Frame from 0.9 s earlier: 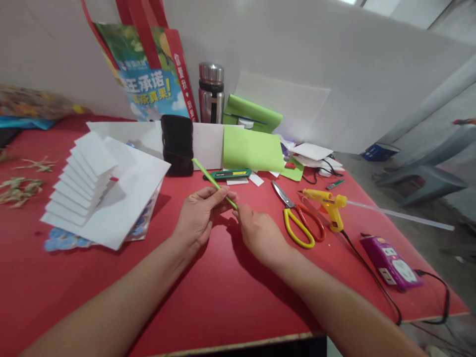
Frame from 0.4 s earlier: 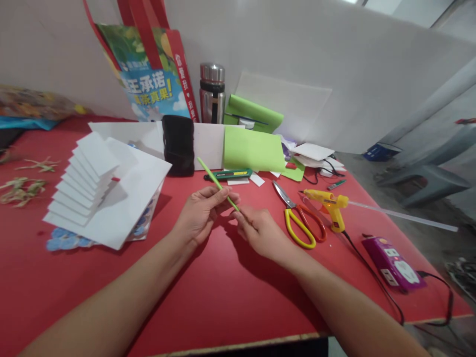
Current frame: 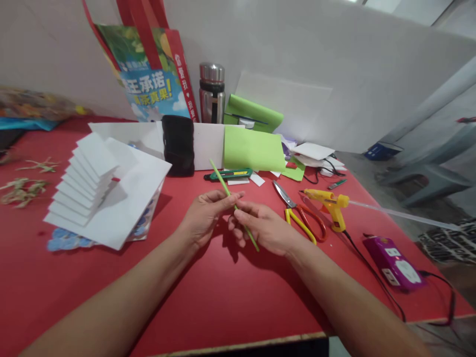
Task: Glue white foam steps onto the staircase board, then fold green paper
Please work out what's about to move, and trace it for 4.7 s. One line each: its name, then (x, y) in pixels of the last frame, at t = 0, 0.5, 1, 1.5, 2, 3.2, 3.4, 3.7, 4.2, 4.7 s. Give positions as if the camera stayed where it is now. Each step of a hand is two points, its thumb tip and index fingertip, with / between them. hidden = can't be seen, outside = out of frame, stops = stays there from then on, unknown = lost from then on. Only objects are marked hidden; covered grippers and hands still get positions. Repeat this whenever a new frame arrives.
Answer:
left hand: (242, 197)/(236, 201) (227, 183)/(222, 181) (221, 178)/(218, 182) (223, 180)/(220, 185) (236, 196)/(227, 199) (211, 176)/(212, 182) (215, 176)/(215, 180) (229, 190)/(223, 194) (223, 183)/(222, 188) (217, 180)/(218, 184)
right hand: (233, 212)/(233, 217) (241, 214)/(237, 222) (235, 212)/(231, 223) (232, 209)/(221, 210) (233, 207)/(225, 215) (234, 212)/(222, 212) (233, 211)/(223, 210) (234, 210)/(223, 209) (232, 209)/(222, 210) (232, 209)/(222, 213)

